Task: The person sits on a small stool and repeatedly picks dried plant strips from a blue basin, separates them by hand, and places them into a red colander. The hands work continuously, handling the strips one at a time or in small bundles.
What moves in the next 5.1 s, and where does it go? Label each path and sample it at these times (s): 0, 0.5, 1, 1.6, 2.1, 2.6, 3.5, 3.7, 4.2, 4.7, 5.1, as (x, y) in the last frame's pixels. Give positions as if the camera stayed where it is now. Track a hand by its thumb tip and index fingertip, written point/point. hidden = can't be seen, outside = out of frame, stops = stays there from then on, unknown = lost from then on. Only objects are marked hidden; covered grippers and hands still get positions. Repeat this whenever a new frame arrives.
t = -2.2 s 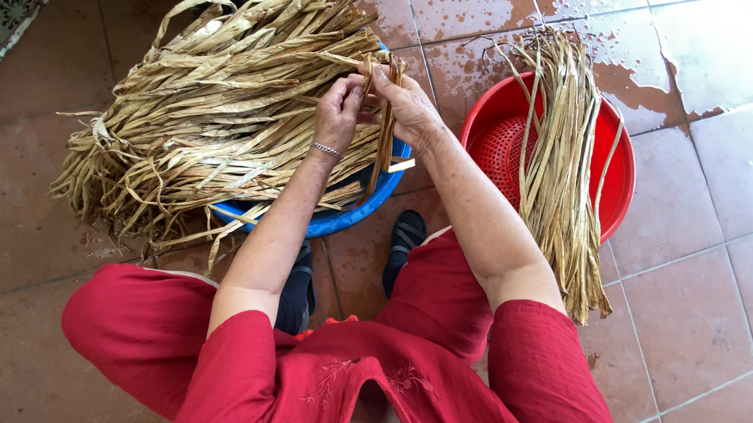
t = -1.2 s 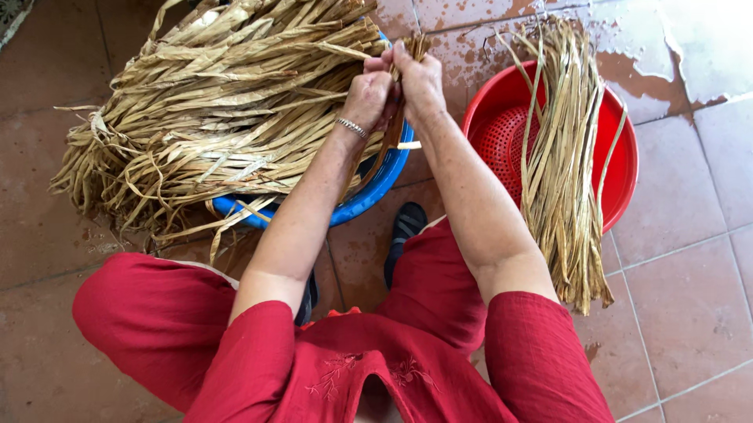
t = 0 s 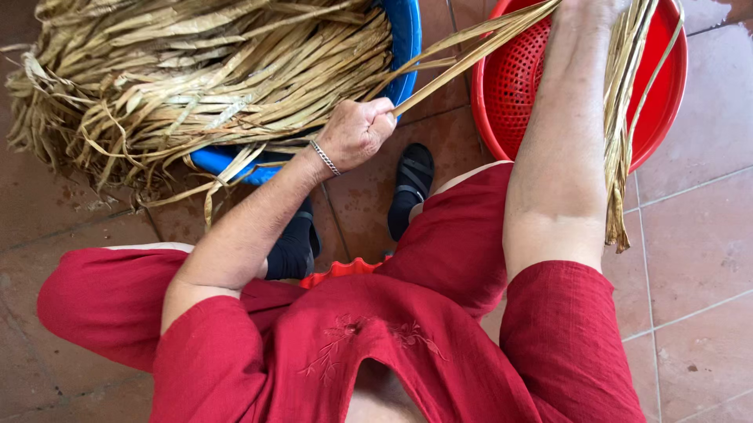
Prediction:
bundle of dried plant strips: (429, 82) (444, 92) (442, 75) (437, 44) (437, 42) (429, 50) (405, 49) (415, 40) (401, 45) (427, 11) (432, 45)
left hand: (387, 116)/(387, 125) (330, 144)/(325, 150) (264, 139)/(263, 137) (294, 72)/(301, 54) (301, 131)/(295, 161) (297, 77)/(295, 63) (353, 74)/(361, 78) (370, 44)/(379, 38) outside (423, 28)/(418, 43) (362, 102)/(361, 107)

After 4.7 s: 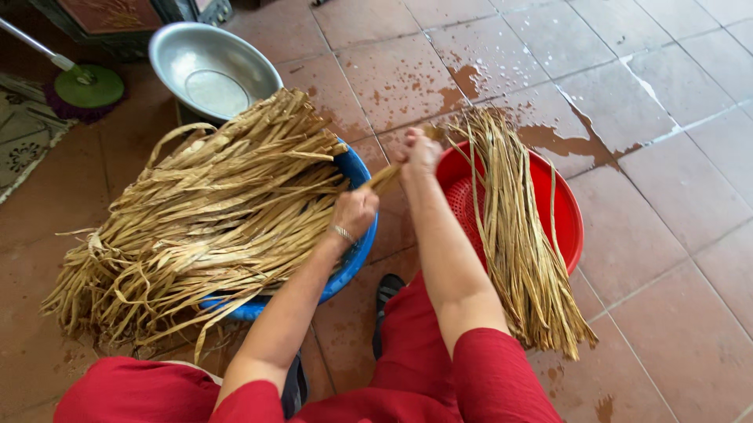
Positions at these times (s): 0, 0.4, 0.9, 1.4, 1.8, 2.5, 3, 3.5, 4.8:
bundle of dried plant strips: (374, 184) (382, 203) (387, 214) (384, 206) (392, 221) (365, 206) stops
left hand: (372, 193)/(372, 203) (337, 244)/(337, 248) (268, 280)/(265, 282) (265, 238)/(258, 223) (282, 249)/(282, 244) (306, 238)/(311, 228) (340, 179)/(348, 178) (338, 174)/(346, 177) (353, 162)/(359, 173)
right hand: (414, 124)/(411, 126) (479, 136)/(472, 133) (498, 136)/(493, 133) (403, 152)/(396, 154) (382, 166)/(385, 168) (378, 142)/(373, 146) (344, 162)/(339, 157) (350, 157)/(338, 159) (355, 151)/(347, 154)

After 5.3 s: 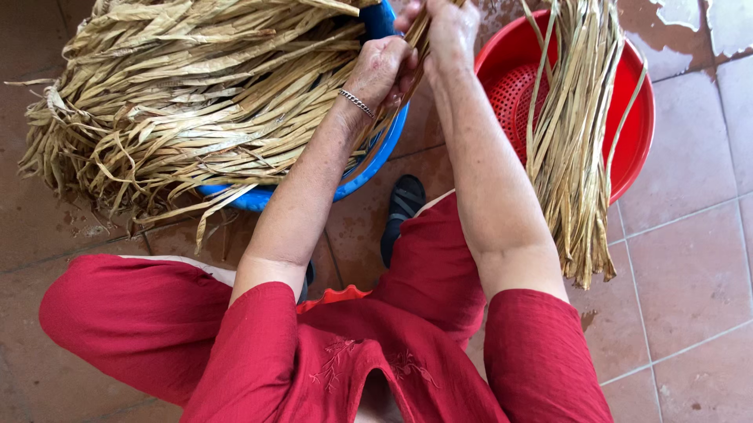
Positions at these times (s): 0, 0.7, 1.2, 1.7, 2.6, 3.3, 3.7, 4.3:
bundle of dried plant strips: (398, 88) (408, 106) (429, 109) (409, 96) (395, 118) (388, 78) (372, 92) (364, 98)
left hand: (408, 48)/(411, 71) (358, 147)/(357, 156) (271, 174)/(269, 182) (280, 122)/(284, 117) (309, 73)/(316, 71) (323, 118)/(329, 108) (353, 32)/(354, 33) (363, 18)/(372, 45)

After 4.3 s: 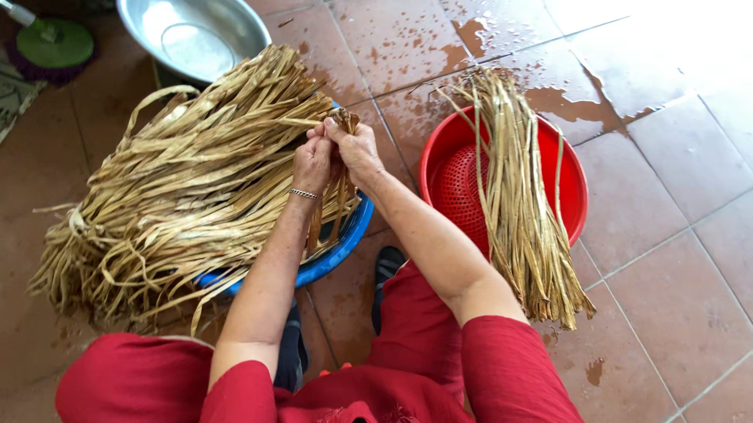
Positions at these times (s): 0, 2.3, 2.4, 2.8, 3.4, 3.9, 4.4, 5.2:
bundle of dried plant strips: (337, 188) (385, 191) (385, 189) (384, 182) (383, 198) (373, 190) (357, 176) (337, 182)
left hand: (328, 132)/(338, 149) (241, 271)/(243, 268) (242, 267)/(244, 260) (306, 234)/(302, 213) (302, 212)/(303, 201) (303, 188)/(307, 184) (336, 157)/(342, 158) (321, 121)/(329, 134)
right hand: (328, 119)/(321, 129) (514, 101)/(503, 106) unknown

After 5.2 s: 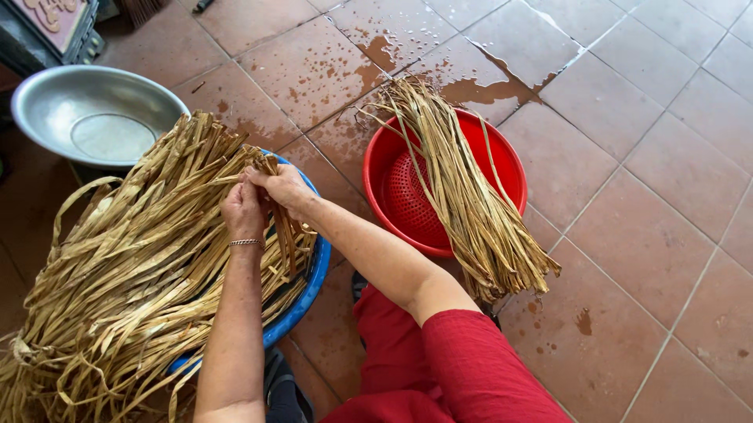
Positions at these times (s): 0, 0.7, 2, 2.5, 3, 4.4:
bundle of dried plant strips: (284, 223) (307, 189) (351, 216) (351, 224) (353, 194) (298, 224)
left hand: (250, 171)/(263, 180) (304, 187)/(307, 189) (277, 285)/(277, 291) (238, 310)/(238, 316) (296, 272)/(269, 223) (199, 281)/(204, 277)
right hand: (250, 170)/(247, 178) (316, 123)/(312, 133) (449, 125)/(444, 126) (479, 134)/(474, 135) (427, 98)/(421, 102) unknown

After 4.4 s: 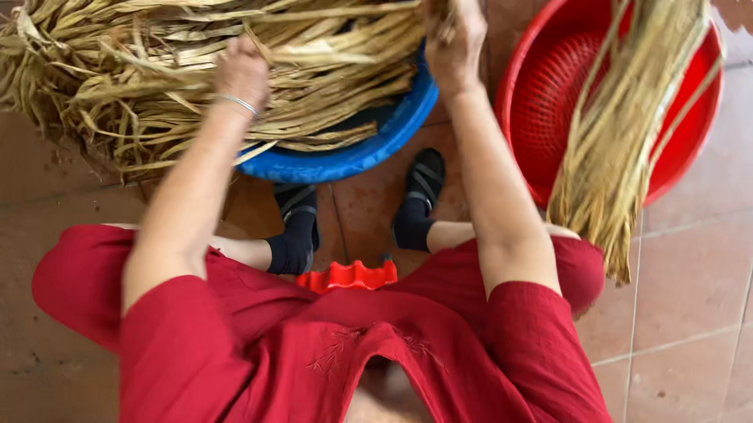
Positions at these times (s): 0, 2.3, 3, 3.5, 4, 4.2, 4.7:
bundle of dried plant strips: (394, 41) (720, 184) (614, 259) (641, 103) stops
single dried plant strip: hidden hidden hidden hidden (327, 54) (336, 55) (391, 72)
left hand: (255, 49)/(262, 45) (506, 3)/outside (344, 87)/(349, 70) (322, 84)/(313, 76) (338, 58)/(345, 38) (346, 53)/(345, 47) (387, 79)/(386, 66)

